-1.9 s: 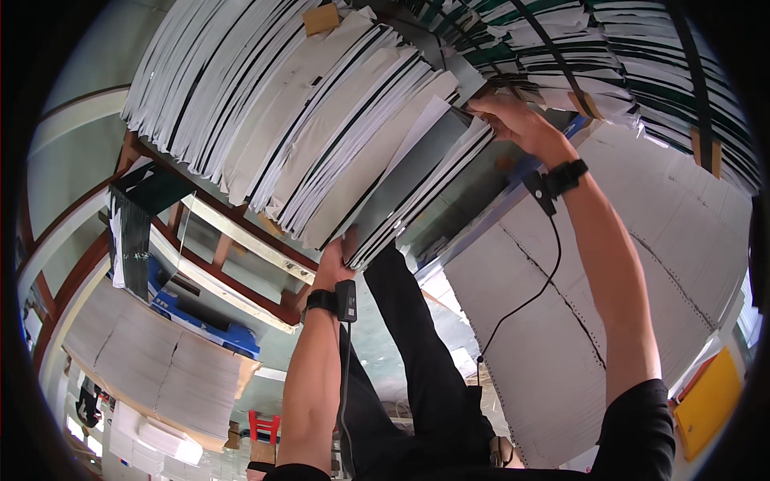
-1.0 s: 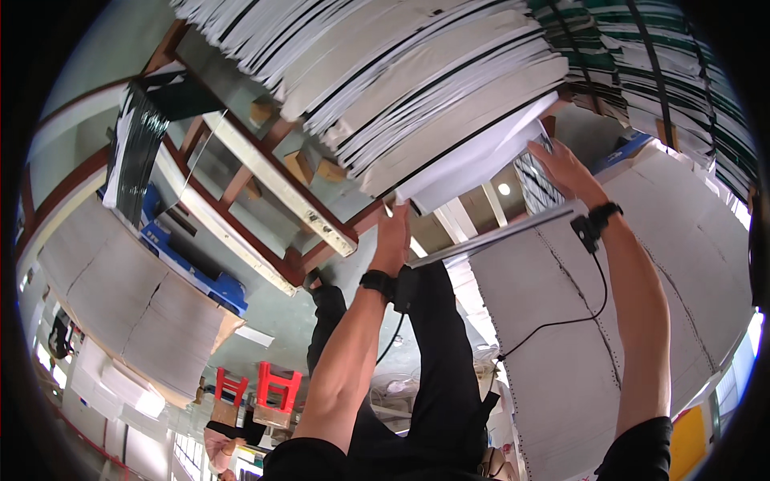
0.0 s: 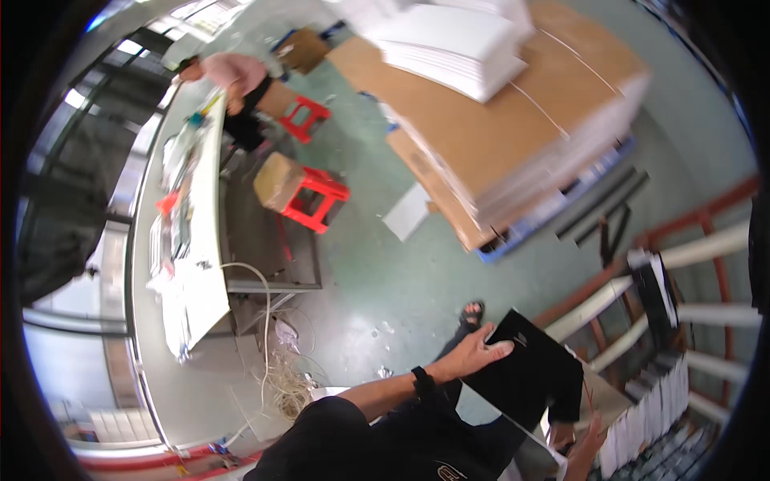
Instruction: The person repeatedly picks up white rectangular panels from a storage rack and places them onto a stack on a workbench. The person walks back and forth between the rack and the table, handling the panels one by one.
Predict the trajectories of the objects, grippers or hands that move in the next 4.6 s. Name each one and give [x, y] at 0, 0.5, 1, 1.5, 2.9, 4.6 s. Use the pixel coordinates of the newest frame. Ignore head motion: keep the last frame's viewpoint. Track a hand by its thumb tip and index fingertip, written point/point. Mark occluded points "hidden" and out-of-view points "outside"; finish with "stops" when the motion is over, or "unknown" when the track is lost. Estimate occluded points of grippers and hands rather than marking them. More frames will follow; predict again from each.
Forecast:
stack of mirror panels with bare top: [544, 385] [401, 282] [326, 196] [289, 131] [191, 119] [180, 168]
left hand: [506, 348]/[489, 324] [328, 281]/[341, 279] [290, 229]/[304, 244] [265, 165]/[274, 173] [156, 127]/[162, 140] [176, 177]/[179, 178]
right hand: [599, 416]/[600, 414] [467, 244]/[482, 240] [329, 129]/[363, 127] [289, 90]/[308, 91] [211, 98]/[217, 105] [178, 153]/[184, 155]

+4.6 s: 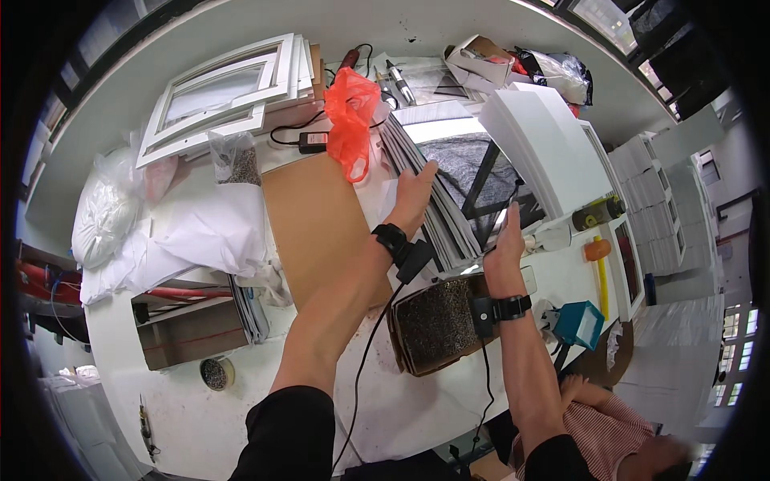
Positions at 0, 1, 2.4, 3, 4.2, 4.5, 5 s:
left hand: [431, 164]/[428, 176] [435, 452]/[431, 450] outside outside outside outside outside
right hand: [515, 203]/[502, 207] [415, 422]/[416, 429] outside outside outside outside outside

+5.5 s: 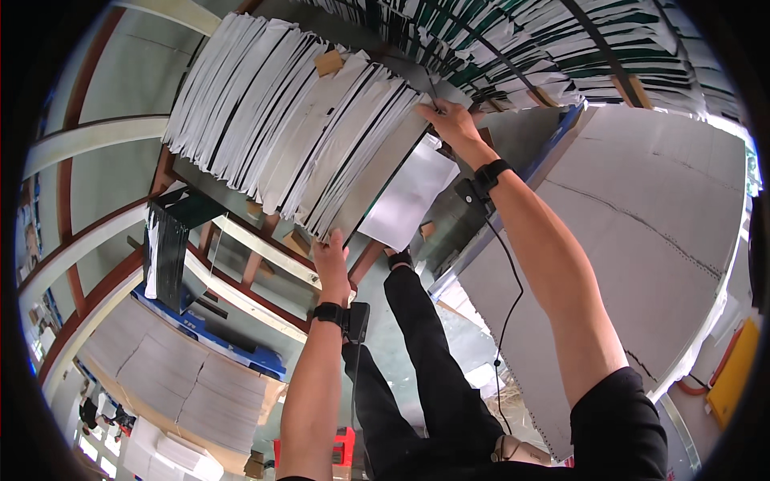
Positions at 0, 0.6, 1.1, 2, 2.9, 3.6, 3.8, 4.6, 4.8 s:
stack of panels with gray paper cover: [379, 172] [379, 172] [379, 173] [388, 179] [415, 193] [381, 355] [349, 427] outside outside
left hand: [336, 229]/[332, 230] [329, 230]/[321, 230] [330, 228]/[322, 226] [343, 235]/[338, 231] [370, 232]/[380, 244] [346, 381]/[348, 370] [333, 438]/[333, 423] outside/[349, 477] outside
right hand: [418, 109]/[429, 111] [421, 109]/[429, 109] [422, 112]/[430, 111] [434, 119]/[438, 119] [435, 155]/[452, 150] [417, 304]/[422, 288] [362, 399]/[364, 376] outside outside

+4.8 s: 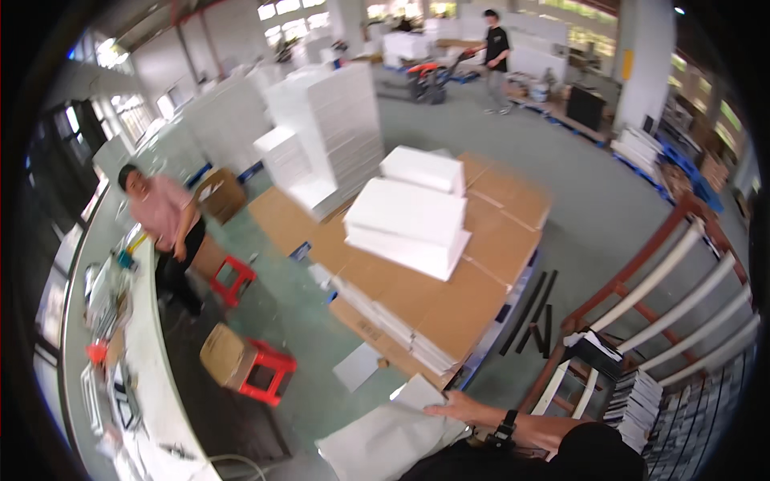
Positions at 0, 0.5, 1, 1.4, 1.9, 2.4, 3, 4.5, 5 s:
stack of panels with gray paper cover: [387, 439] [330, 385] [248, 334] [214, 311] [168, 279] [113, 279] [102, 297] [108, 301] [108, 301]
left hand: [366, 460]/[362, 456] [332, 435]/[315, 426] [241, 375]/[241, 373] [208, 346]/[214, 347] [147, 312]/[157, 314] [113, 284]/[117, 289] [100, 305]/[104, 309] [134, 281]/[137, 284] [199, 252]/[202, 256]
right hand: [427, 411]/[429, 398] [339, 344]/[345, 345] [252, 296]/[261, 296] [212, 276]/[221, 280] [174, 251]/[181, 258] [123, 254]/[126, 260] [106, 280]/[111, 284] [161, 288]/[164, 286] [238, 271]/[243, 275]

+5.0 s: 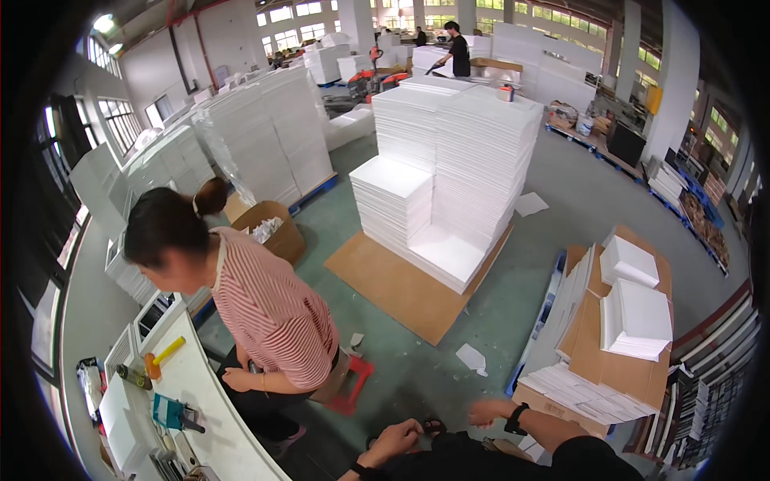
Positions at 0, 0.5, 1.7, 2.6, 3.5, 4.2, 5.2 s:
left hand: [415, 433]/[417, 434] [447, 436]/[448, 437] [563, 434]/[558, 431] [611, 447]/[606, 445] [661, 443]/[656, 446] [691, 431]/[685, 435] [685, 428]/[678, 429]
right hand: [469, 423]/[476, 425] [512, 476]/outside outside outside unknown

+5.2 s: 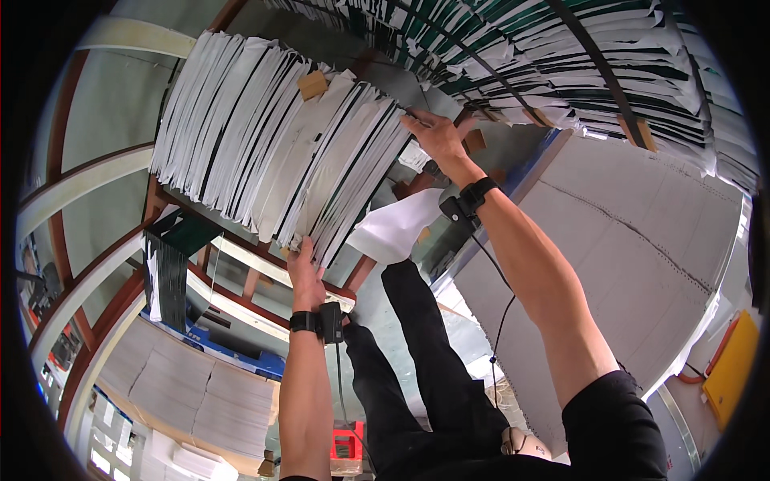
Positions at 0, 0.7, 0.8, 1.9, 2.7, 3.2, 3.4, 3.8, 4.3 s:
stack of panels with white paper cover: [359, 186] [373, 193] [375, 195] [404, 203] [361, 363] [339, 474] outside outside outside
left hand: [306, 235]/[304, 240] [309, 236]/[301, 237] [309, 237]/[301, 237] [345, 226]/[363, 233] [320, 397]/[320, 383] outside/[346, 474] outside outside/[359, 480] outside
right hand: [403, 119]/[409, 115] [423, 127]/[423, 122] [427, 130]/[426, 125] [407, 143]/[424, 125] [388, 305]/[411, 282] [309, 467]/[305, 450] outside outside outside

